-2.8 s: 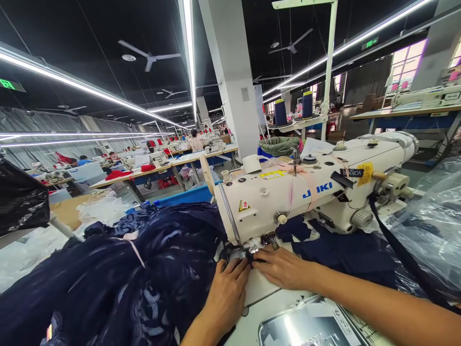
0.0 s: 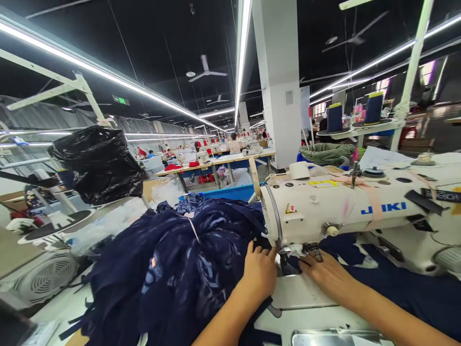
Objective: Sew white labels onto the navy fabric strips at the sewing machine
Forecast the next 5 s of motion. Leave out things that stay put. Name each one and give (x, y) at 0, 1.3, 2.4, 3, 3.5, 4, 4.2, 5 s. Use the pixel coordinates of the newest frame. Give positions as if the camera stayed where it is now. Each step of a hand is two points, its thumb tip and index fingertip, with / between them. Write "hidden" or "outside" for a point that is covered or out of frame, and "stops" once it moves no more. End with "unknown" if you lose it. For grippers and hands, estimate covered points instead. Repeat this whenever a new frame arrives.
navy fabric strip: hidden (293, 281) (286, 279) (281, 293) (284, 287) (274, 279) (287, 259) (289, 275)
small navy fabric scrap: (290, 264) (301, 258) stops
white printed label: hidden outside outside (287, 279) (288, 272) (279, 276) (281, 275) (287, 274)
left hand: (271, 263)/(275, 255) (293, 281)/(298, 285) (294, 281)/(288, 285) (288, 272)/(288, 283) (292, 279)/(287, 283) (278, 271)/(275, 280) (281, 260)/(284, 268) (285, 280)/(282, 289)
right hand: (307, 265)/(304, 273) outside (344, 329)/(339, 326) (290, 269)/(292, 276) (290, 270)/(291, 276) (328, 248)/(320, 242) (325, 240)/(319, 237) (300, 280)/(297, 282)

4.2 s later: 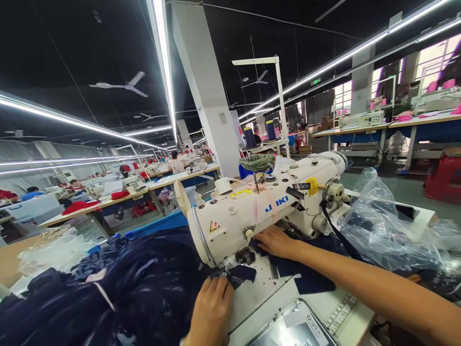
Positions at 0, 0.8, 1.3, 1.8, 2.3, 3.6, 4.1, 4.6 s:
navy fabric strip: (229, 283) (236, 299) (237, 304) (238, 306) (236, 305) (233, 285) (233, 281) (233, 280)
white printed label: (224, 306) (234, 298) (230, 301) (229, 302) (231, 301) hidden hidden hidden
left hand: (222, 288)/(229, 294) (232, 307)/(231, 320) (230, 317)/(235, 314) (231, 314)/(233, 319) (233, 314)/(234, 325) (231, 308)/(243, 308) (231, 301)/(242, 301) (227, 299)/(238, 294)
right hand: (261, 245)/(257, 243) (246, 297)/(244, 302) (242, 294)/(243, 305) (242, 298)/(239, 310) (246, 307)/(241, 319) (248, 285)/(237, 287) (249, 282)/(235, 282) (245, 279)/(234, 279)

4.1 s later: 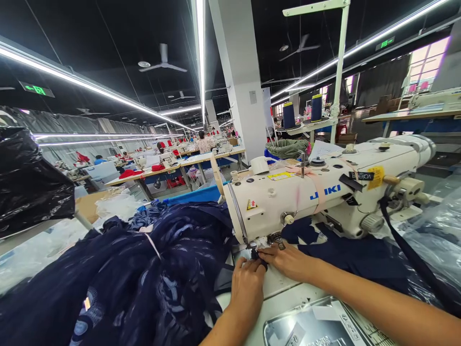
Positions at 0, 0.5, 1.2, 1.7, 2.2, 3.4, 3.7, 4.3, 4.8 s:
white printed label: hidden hidden hidden hidden hidden hidden hidden (270, 314) (293, 335)
left hand: (255, 273)/(265, 275) (251, 271)/(262, 269) (252, 266)/(258, 265) (254, 264)/(256, 272) (235, 260)/(244, 254) (240, 269)/(246, 271) (241, 274)/(244, 283) (274, 306)/(277, 314) (291, 344)/(296, 342)
right hand: (273, 261)/(258, 257) (269, 257)/(258, 255) (268, 267)/(260, 269) (270, 266)/(262, 271) (272, 267)/(262, 273) (272, 267)/(261, 271) (271, 266)/(260, 270) (272, 267)/(265, 269) (271, 269)/(264, 272)

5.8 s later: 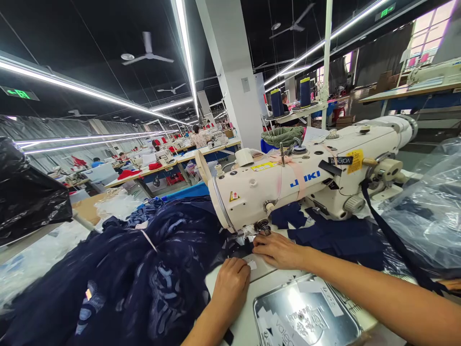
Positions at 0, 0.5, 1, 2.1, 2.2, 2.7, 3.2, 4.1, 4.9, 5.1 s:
white printed label: (244, 260) (247, 262) (249, 263) (251, 263) (252, 264) (251, 270) (251, 273) (242, 246) (243, 244) hidden
left hand: (244, 270)/(251, 275) (241, 268)/(252, 262) (249, 269)/(253, 253) (251, 268)/(255, 258) (251, 269)/(254, 259) (252, 272)/(254, 276) (249, 277)/(250, 279) (237, 259)/(246, 261) (240, 253)/(249, 255) (242, 253)/(250, 256)
right hand: (261, 253)/(255, 257) (261, 257)/(254, 256) (260, 257)/(259, 261) (262, 258)/(259, 263) (263, 261)/(260, 265) (258, 265)/(262, 275) (257, 269)/(262, 277) (254, 242)/(253, 243) stops

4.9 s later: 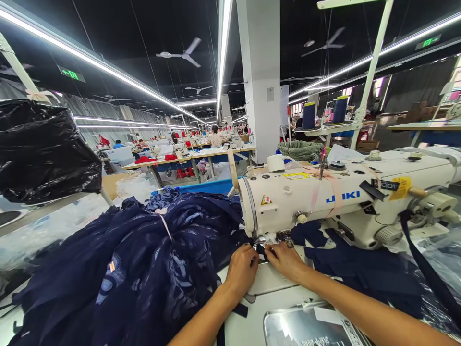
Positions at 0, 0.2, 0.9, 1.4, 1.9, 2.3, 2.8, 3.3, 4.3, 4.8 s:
left hand: (252, 258)/(262, 262) (254, 258)/(262, 264) (255, 258)/(260, 257) (261, 257)/(261, 260) (259, 257)/(260, 262) (259, 260)/(265, 260) (263, 259)/(262, 267) (263, 261)/(261, 269) (249, 268)/(264, 265) (246, 270)/(262, 262)
right hand: (266, 250)/(263, 251) (266, 251)/(263, 253) (274, 260)/(263, 263) (269, 262)/(263, 255) (267, 261)/(262, 256) (270, 257)/(266, 259) (271, 259)/(265, 264) (271, 263)/(268, 269) (275, 264)/(268, 265) (273, 262)/(266, 265)

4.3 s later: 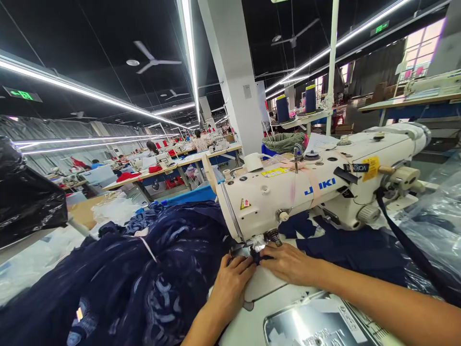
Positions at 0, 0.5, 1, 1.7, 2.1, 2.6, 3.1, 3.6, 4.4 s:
navy fabric strip: (254, 255) (251, 254) (251, 253) (241, 252) (243, 249) (245, 249) (245, 252) (244, 251) (236, 256)
left hand: (244, 276)/(259, 269) (242, 278)/(256, 266) (239, 277)/(254, 260) (241, 264)/(243, 250) (244, 259)/(248, 248) (243, 259)/(248, 248) (245, 258)/(248, 249) (247, 254)/(248, 252) (232, 278)/(240, 267)
right hand: (269, 265)/(263, 268) (267, 265)/(261, 268) (266, 267)/(257, 263) (267, 269)/(265, 255) (278, 260)/(273, 264) (278, 263)/(273, 269) (276, 266)/(270, 271) (271, 266)/(266, 269) (277, 261)/(277, 259)

